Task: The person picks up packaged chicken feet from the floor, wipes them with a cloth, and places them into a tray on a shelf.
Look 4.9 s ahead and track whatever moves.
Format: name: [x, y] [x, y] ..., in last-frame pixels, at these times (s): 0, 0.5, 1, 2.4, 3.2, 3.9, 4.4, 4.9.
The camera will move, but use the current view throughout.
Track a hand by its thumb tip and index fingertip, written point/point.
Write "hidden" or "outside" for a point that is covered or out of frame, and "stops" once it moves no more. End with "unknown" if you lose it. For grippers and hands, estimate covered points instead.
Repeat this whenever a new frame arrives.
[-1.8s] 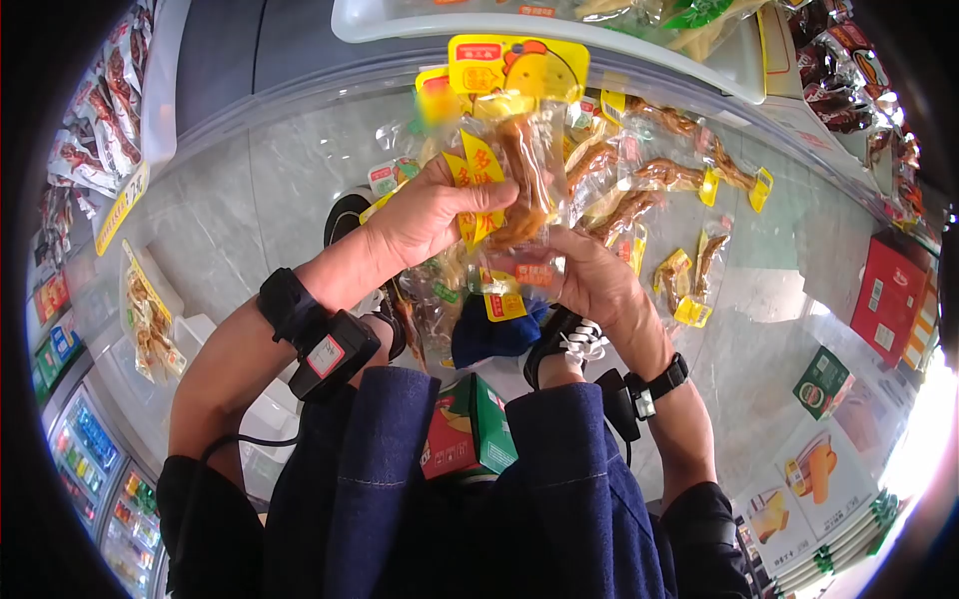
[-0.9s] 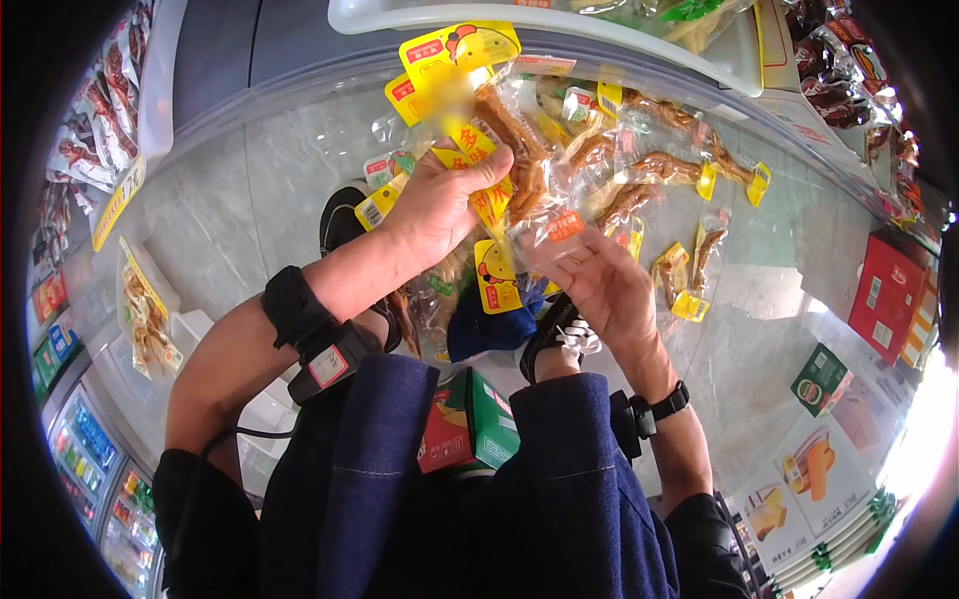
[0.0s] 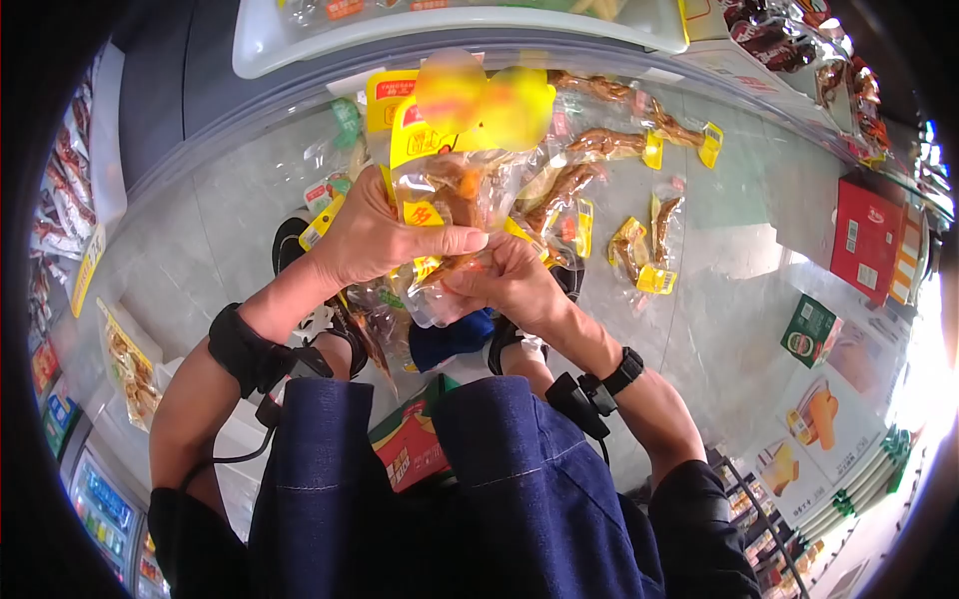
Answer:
bunch of yellow chicken feet packs: [457, 180] [468, 164] [418, 188] [406, 188] [428, 177] [447, 208] [412, 212] [370, 189]
yellow chicken foot pack: [664, 232] [664, 232] [664, 232] [460, 229] [503, 159] hidden hidden hidden
yellow chicken foot pack: [679, 132] [679, 132] [679, 132] [679, 132] [679, 132] [682, 132] [701, 197] [439, 207]
left hand: [474, 234]/[478, 192] [447, 127]/[477, 111] [426, 191]/[465, 158] [422, 226]/[444, 191] [455, 180]/[473, 163] [435, 216]/[480, 177] [407, 240]/[456, 182] [379, 203]/[418, 157]
right hand: [454, 274]/[446, 253] [481, 246]/[492, 214] [573, 230]/[582, 213] [466, 178]/[489, 143] [455, 187]/[490, 184] [650, 135]/[667, 107] [688, 210]/[696, 197] [431, 177]/[408, 147]

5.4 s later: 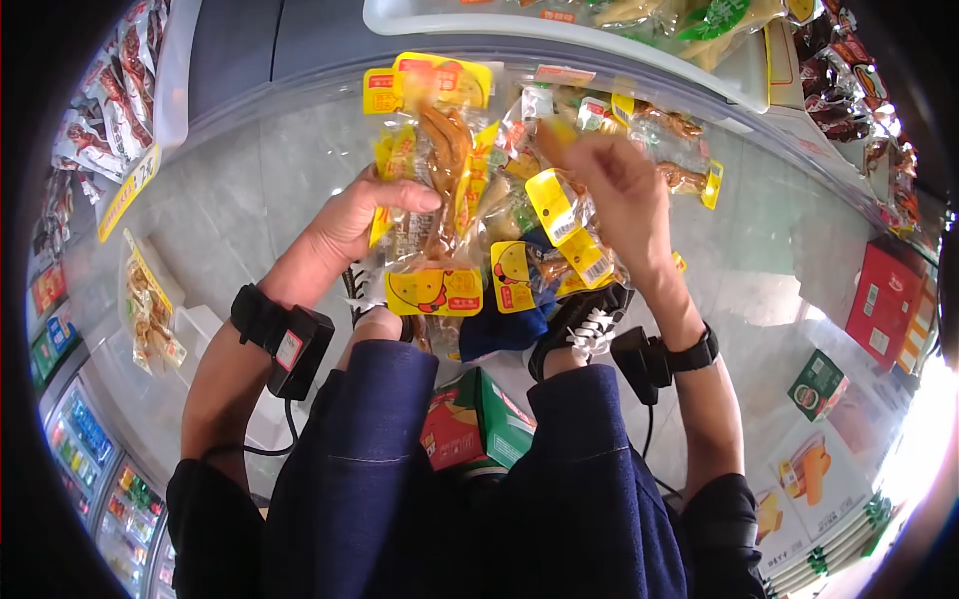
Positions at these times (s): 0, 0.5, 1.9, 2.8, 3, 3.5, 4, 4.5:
bunch of yellow chicken feet packs: [430, 177] [389, 177] [436, 223] [502, 253] [491, 237] [454, 173] [467, 188] [472, 186]
blue cloth: [502, 329] [497, 311] [493, 207] [524, 126] [538, 117] [551, 199] [539, 222] [559, 246]
yellow chicken foot pack: [442, 195] [393, 202] hidden [514, 268] [508, 254] [479, 208] [516, 289] [481, 208]
left hand: [431, 203]/[452, 166] [381, 198]/[413, 163] [437, 170]/[469, 169] [512, 298]/[540, 235] [500, 276]/[523, 213] [483, 193]/[490, 164] [482, 236]/[494, 196] [491, 249]/[515, 209]
right hand: [573, 158]/[573, 147] [531, 324]/[518, 287] [529, 319]/[498, 303] [526, 165]/[518, 129] [524, 185]/[539, 124] [490, 259]/[527, 215] [598, 268]/[575, 251] [528, 196]/[544, 139]

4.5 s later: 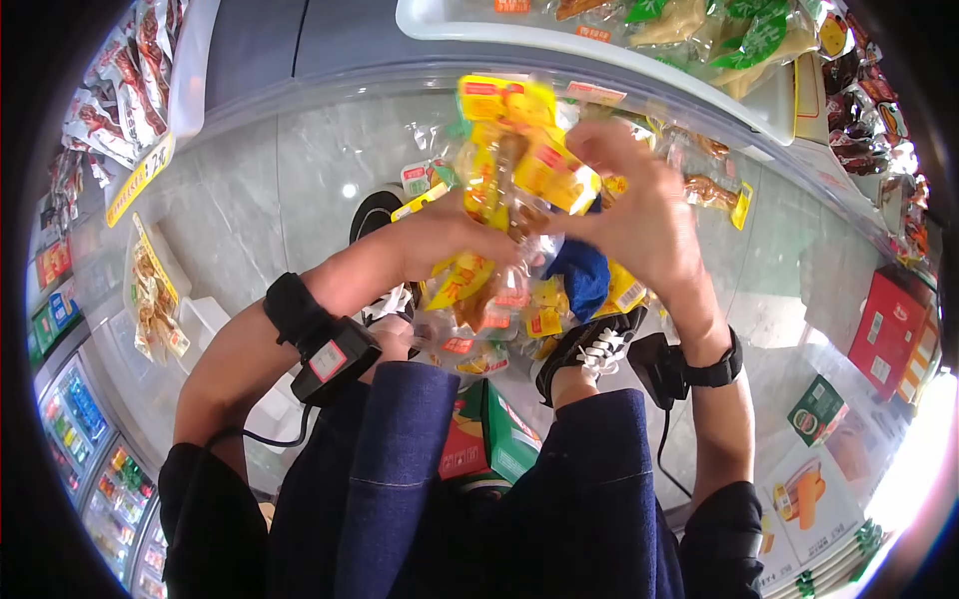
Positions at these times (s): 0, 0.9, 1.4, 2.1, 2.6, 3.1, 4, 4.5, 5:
bunch of yellow chicken feet packs: [498, 202] [498, 246] [622, 269] hidden outside outside outside outside outside
blue cloth: [581, 270] [571, 138] [673, 173] [576, 199] stops
left hand: [514, 268]/[539, 229] [526, 309]/[550, 232] [553, 302]/[622, 214] [599, 77]/outside outside outside outside outside outside
right hand: [555, 218]/[576, 162] [515, 193]/[510, 154] [732, 185]/[670, 149] [581, 150]/outside outside outside unknown

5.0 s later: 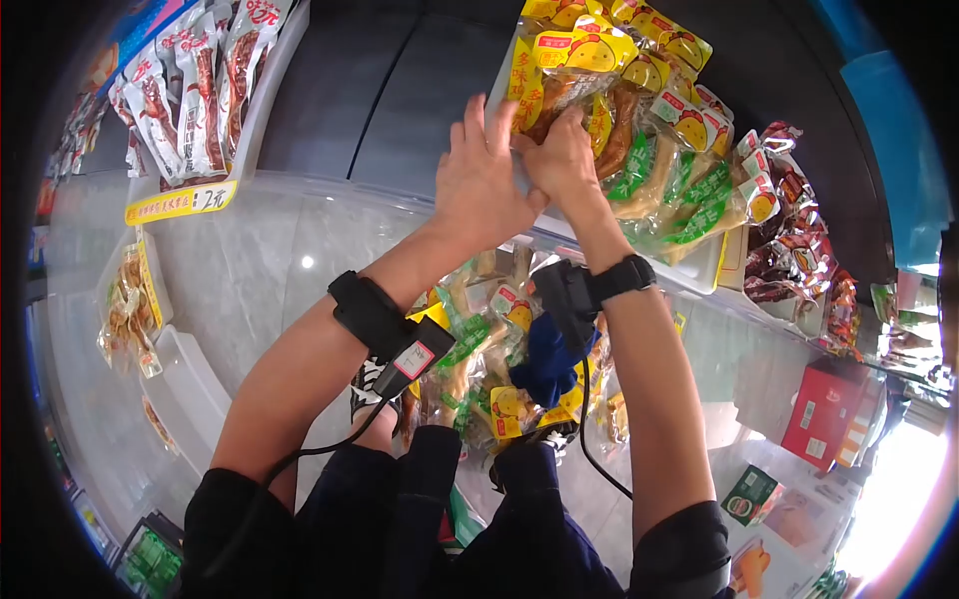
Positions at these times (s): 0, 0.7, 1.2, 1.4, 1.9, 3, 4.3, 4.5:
bunch of yellow chicken feet packs: [566, 87] [536, 181] stops
blue cloth: [545, 359] [552, 334] [628, 357] [636, 353] stops
bunch of green chicken feet packs: hidden [482, 341] [493, 333] [469, 310] [460, 311] [483, 385] [428, 314] [447, 326]
green chicken foot pack: hidden hidden [526, 372] [526, 372] [531, 369] [499, 392] hidden hidden
green chicken foot pack: hidden hidden hidden hidden hidden hidden [521, 328] [464, 330]
left hand: [534, 185]/[501, 101] [512, 222]/[516, 180] [476, 370]/[470, 329] [475, 346]/[472, 315] [463, 333]/[475, 306] [472, 428]/[492, 390] [445, 336]/[459, 315] [464, 360]/[472, 334]
right hand: [518, 141]/[571, 120] [557, 371]/[566, 342] [639, 390]/[653, 369] [531, 368]/[539, 340] [532, 379]/[539, 354] [513, 394]/[493, 352] [528, 359]/[522, 352] [482, 357]/[470, 357]

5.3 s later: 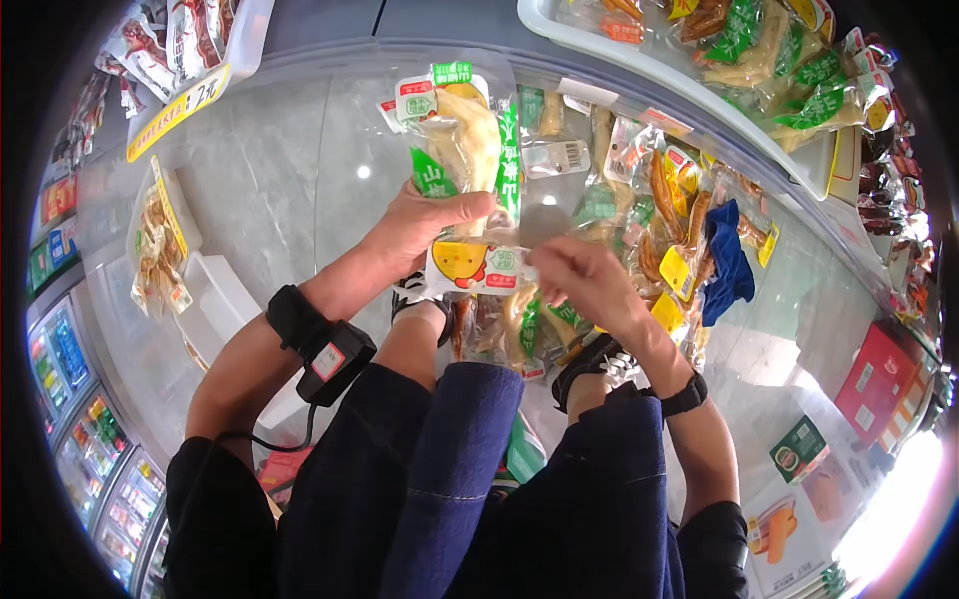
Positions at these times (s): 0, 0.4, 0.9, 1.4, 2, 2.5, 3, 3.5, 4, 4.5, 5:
bunch of green chicken feet packs: [447, 165] [494, 159] [503, 193] [492, 189] [422, 199] outside hidden hidden hidden hidden hidden
green chicken foot pack: [477, 172] [523, 169] [585, 265] [507, 271] [421, 215] [554, 65] hidden hidden hidden hidden hidden
green chicken foot pack: [542, 117] hidden hidden hidden [562, 126] [827, 245] hidden hidden hidden hidden hidden
left hand: [487, 199]/[488, 170] [539, 196]/[532, 169] [526, 216]/[527, 196] [502, 236]/[512, 200] [434, 243]/[464, 200] [544, 276]/[626, 55] unknown
right hand: [533, 264]/[531, 268] [541, 269]/[526, 262] [629, 259]/[634, 242] [539, 198]/[539, 174] [566, 159]/[556, 129] [877, 240]/[859, 231] unknown

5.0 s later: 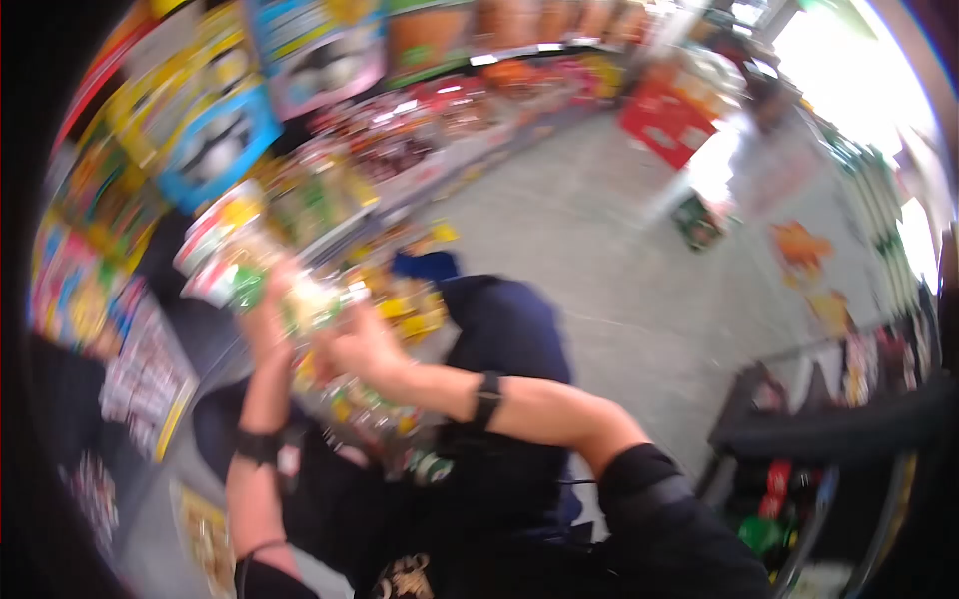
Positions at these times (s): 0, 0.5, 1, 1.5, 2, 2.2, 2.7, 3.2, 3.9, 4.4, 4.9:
blue cloth: [426, 267] [414, 272] [437, 268] [384, 217] [317, 272] [321, 279] [365, 230] [255, 299] [323, 371] stops
bunch of green chicken feet packs: [267, 273] [238, 325] [242, 338] [265, 321] [349, 348] [338, 356] [332, 313] [250, 291] [267, 307] [285, 296] [318, 300]
left hand: [279, 272]/[279, 262] [244, 310]/[248, 309] [242, 324]/[250, 321] [271, 303]/[272, 290] [374, 355]/[352, 306] [368, 374]/[352, 320] [358, 370]/[343, 313] [258, 290]/[272, 272] [264, 288]/[267, 274] [276, 309]/[282, 278] [322, 333]/[322, 308]
right hand: [316, 342]/[315, 330] [415, 279]/[413, 275] [431, 288]/[441, 272] [365, 194]/[358, 194] [295, 283]/[304, 260] [294, 290]/[296, 265] [342, 196]/[352, 213] [279, 317]/[273, 281] [347, 313]/[345, 288] [295, 316]/[285, 291] [324, 299]/[316, 288]

